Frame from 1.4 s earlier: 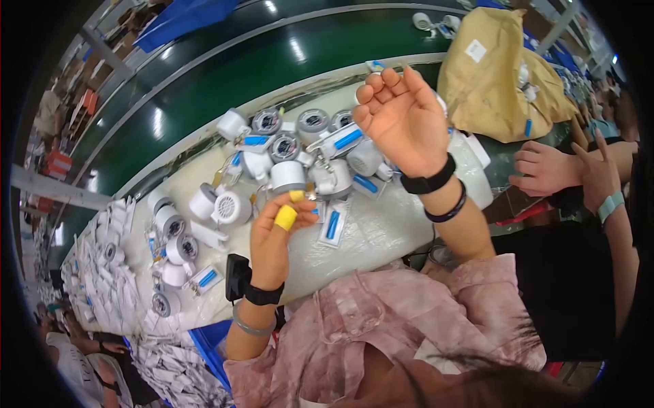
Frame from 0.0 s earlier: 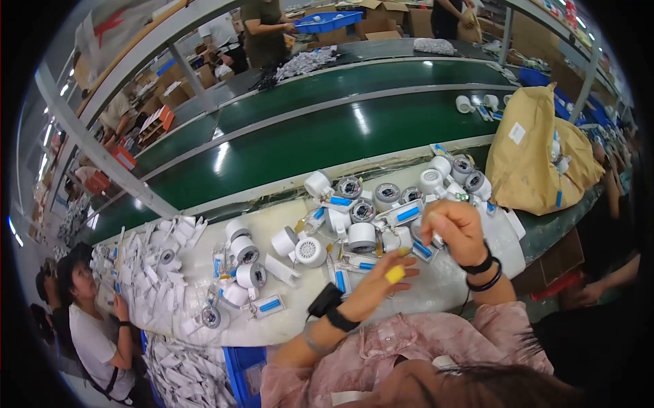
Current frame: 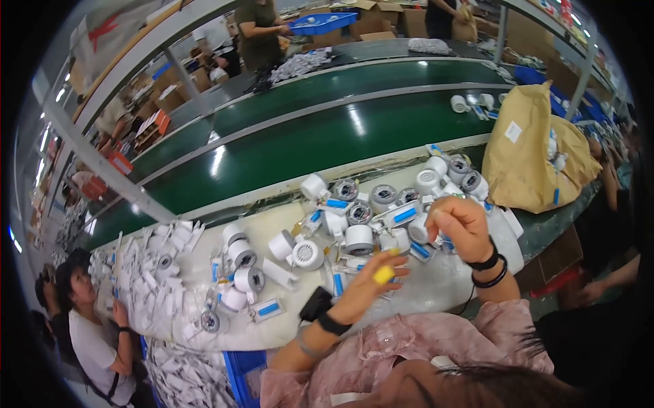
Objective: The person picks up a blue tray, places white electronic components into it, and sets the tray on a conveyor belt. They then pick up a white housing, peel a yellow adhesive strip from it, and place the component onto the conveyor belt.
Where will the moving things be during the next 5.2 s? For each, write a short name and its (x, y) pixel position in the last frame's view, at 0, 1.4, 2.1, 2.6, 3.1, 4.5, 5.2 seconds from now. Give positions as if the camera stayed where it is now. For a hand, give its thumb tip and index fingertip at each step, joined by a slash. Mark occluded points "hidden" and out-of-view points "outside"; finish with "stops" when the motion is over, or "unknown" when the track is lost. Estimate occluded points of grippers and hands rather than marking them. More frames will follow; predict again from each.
blue plastic tray: (323, 22) (323, 22) (232, 143) (259, 146) (277, 154) stops
pair of white fan assemblies with blue batteries: hidden (245, 76) (255, 113) (280, 120) (305, 129) (242, 105) (268, 219)
white fan assembly with blue battery: hidden (231, 102) (230, 169) (227, 173) (231, 173) (231, 173) (237, 182)
white fan assembly with blue battery: hidden (276, 71) (289, 117) (303, 131) (309, 144) stops
left hand: (389, 269)/(398, 253) (272, 254)/(292, 249) (278, 256)/(298, 253) (286, 256)/(301, 254) (287, 260)/(305, 259) (288, 255)/(304, 254) (301, 261)/(315, 258)
right hand: (439, 215)/(432, 228) (345, 126)/(339, 107) (290, 151)/(285, 143) (298, 172)/(299, 164) (298, 125)/(305, 112) (242, 114)/(226, 80) (244, 180)/(229, 171)

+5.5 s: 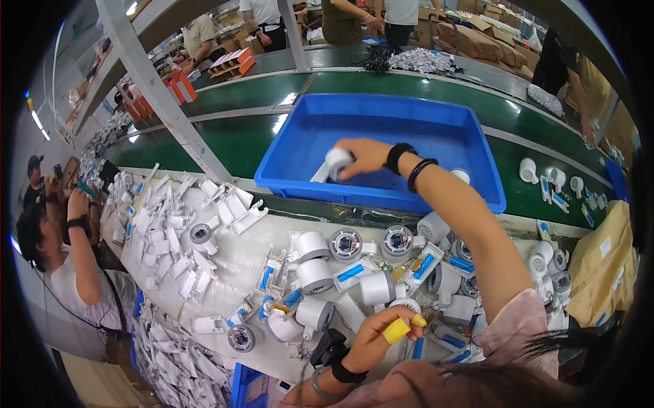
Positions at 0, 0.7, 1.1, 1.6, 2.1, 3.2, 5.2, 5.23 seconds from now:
blue plastic tray: (382, 151) (382, 151) (382, 151) (382, 151) (382, 151) (416, 127) (488, 105) (488, 105)
white fan assembly with blue battery: (338, 162) (412, 205) (439, 299) stops
white fan assembly with blue battery: (460, 177) (460, 177) (460, 177) (476, 143) (482, 254) (443, 354) stops
white fan assembly with blue battery: (528, 170) (528, 170) (528, 170) (528, 170) (528, 170) (528, 170) (465, 153) (468, 155)
left hand: (402, 323)/(417, 322) (395, 318)/(409, 318) (405, 336)/(417, 330) (404, 335)/(414, 330) (401, 327)/(412, 326) (402, 330)/(414, 329) (385, 361)/(396, 346) (390, 357)/(399, 344)
right hand: (344, 179)/(333, 155) (423, 224)/(395, 188) (445, 182)/(440, 156) (465, 145)/(464, 126) (483, 286)/(463, 222) (482, 174)/(490, 165) (460, 170)/(463, 156) (463, 171)/(466, 160)

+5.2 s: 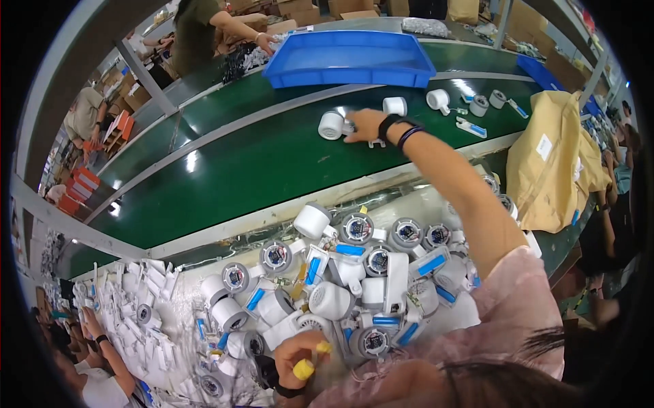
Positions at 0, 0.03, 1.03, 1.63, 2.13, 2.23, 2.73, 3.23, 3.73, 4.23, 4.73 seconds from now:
white fan assembly with blue battery: (332, 125) (336, 126) (404, 381) (373, 359) (377, 334) (390, 332) (384, 333) (382, 332) (384, 330) (384, 336) (386, 340)
left hand: (313, 369)/(322, 351) (317, 364)/(325, 347) (374, 316)/(334, 285) (372, 309)/(376, 284) (365, 323)/(369, 301) (370, 318)/(374, 296) (369, 316)/(373, 296) (375, 330)/(380, 299) (375, 335)/(384, 303) (380, 338)/(385, 304) (390, 329)/(387, 302)
right hand: (347, 139)/(347, 122) (351, 138)/(351, 126) (394, 320)/(360, 297) (411, 317)/(408, 312) (395, 322)/(401, 316) (401, 314)/(406, 308) (403, 325)/(402, 320) (401, 324)/(400, 321) unknown

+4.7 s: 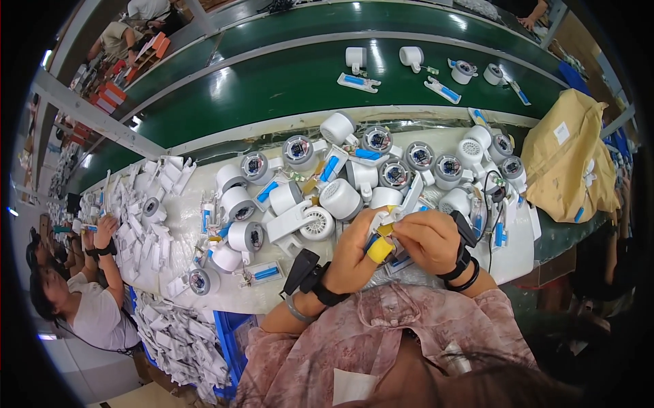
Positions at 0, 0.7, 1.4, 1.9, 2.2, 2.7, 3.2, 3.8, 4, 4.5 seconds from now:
white fan assembly with blue battery: (383, 224) (380, 226) (259, 92) (188, 100) stops
white fan assembly with blue battery: (356, 58) (356, 58) (356, 58) (307, 66) (325, 83) (337, 225) (342, 239) (326, 222) (328, 210) (341, 208)
left hand: (386, 238)/(387, 208) (380, 229)/(387, 214) (344, 211)/(349, 186) (363, 210)/(376, 197) (356, 210)/(350, 183) (372, 219)/(352, 177) (375, 229)/(375, 187) (351, 207)/(350, 181) (344, 218)/(343, 183) (348, 230)/(351, 192)
right hand: (400, 235)/(397, 226) (396, 236)/(396, 227) (314, 68)/(314, 66) (348, 65)/(347, 61) (358, 46)/(360, 58) (378, 206)/(375, 213) (401, 233)/(392, 224) (387, 198)/(380, 190) (376, 208)/(372, 204) (376, 215)/(372, 208)

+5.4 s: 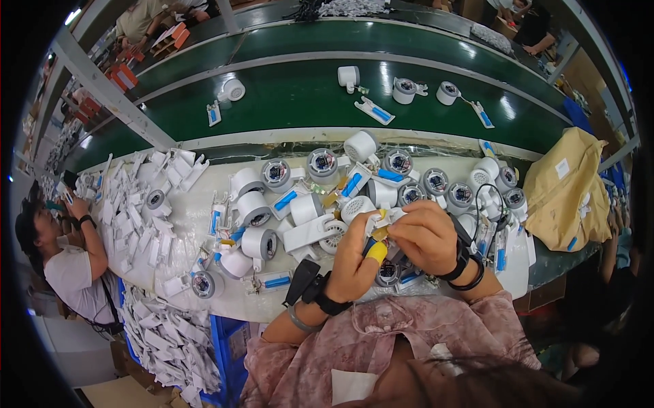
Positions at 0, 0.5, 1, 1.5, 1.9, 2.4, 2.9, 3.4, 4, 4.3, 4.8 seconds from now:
white fan assembly with blue battery: (379, 226) (383, 227) (382, 228) (386, 227) (386, 227) (388, 229) (386, 227) (388, 232) (378, 232) (370, 222) (458, 106)
left hand: (372, 251)/(376, 218) (383, 245)/(381, 219) (380, 243)/(381, 221) (388, 240)/(385, 217) (386, 246)/(386, 216) (390, 245)/(392, 216) (388, 245)/(389, 211) (384, 245)/(390, 219) (388, 245)/(381, 207) (381, 243)/(362, 200) (382, 240)/(378, 202)
right hand: (395, 236)/(394, 230) (397, 237)/(396, 231) (396, 240)/(396, 232) (396, 240)/(393, 231) (399, 242)/(397, 235) (397, 243)/(397, 237) (398, 241)/(396, 238) (397, 247)/(394, 240) (395, 240)/(390, 233) (395, 227)/(391, 220) (469, 91)/(473, 90)

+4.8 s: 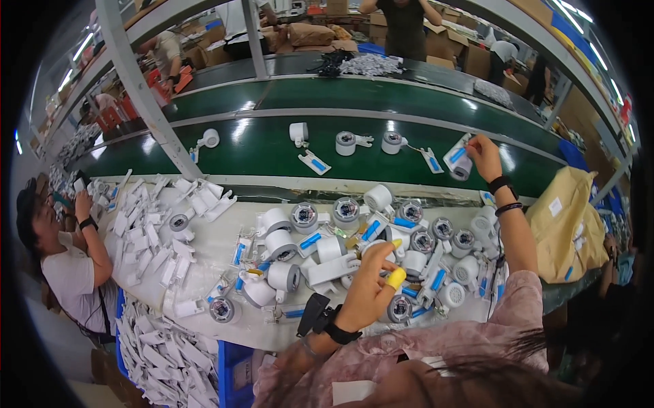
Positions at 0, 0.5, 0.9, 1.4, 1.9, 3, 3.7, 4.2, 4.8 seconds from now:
white fan assembly with blue battery: (459, 161) (435, 155) stops
white fan assembly with blue battery: (298, 133) (298, 133) (282, 137) (350, 152) (444, 280) (442, 286) (424, 283) (391, 256) (386, 243)
left hand: (396, 275)/(394, 242) (392, 276)/(398, 248) (387, 277)/(393, 250) (372, 265)/(370, 238) (378, 257)/(379, 237) (374, 265)/(387, 270) (392, 296)/(395, 274) (385, 275)/(384, 251) (376, 272)/(382, 248)
right hand: (468, 147)/(472, 146) (340, 153)/(346, 151) (299, 173)/(306, 161) (331, 142)/(331, 151) (389, 292)/(382, 274) (408, 284)/(402, 282) (433, 281)/(423, 283) (414, 279)/(420, 271) (402, 269)/(405, 263)

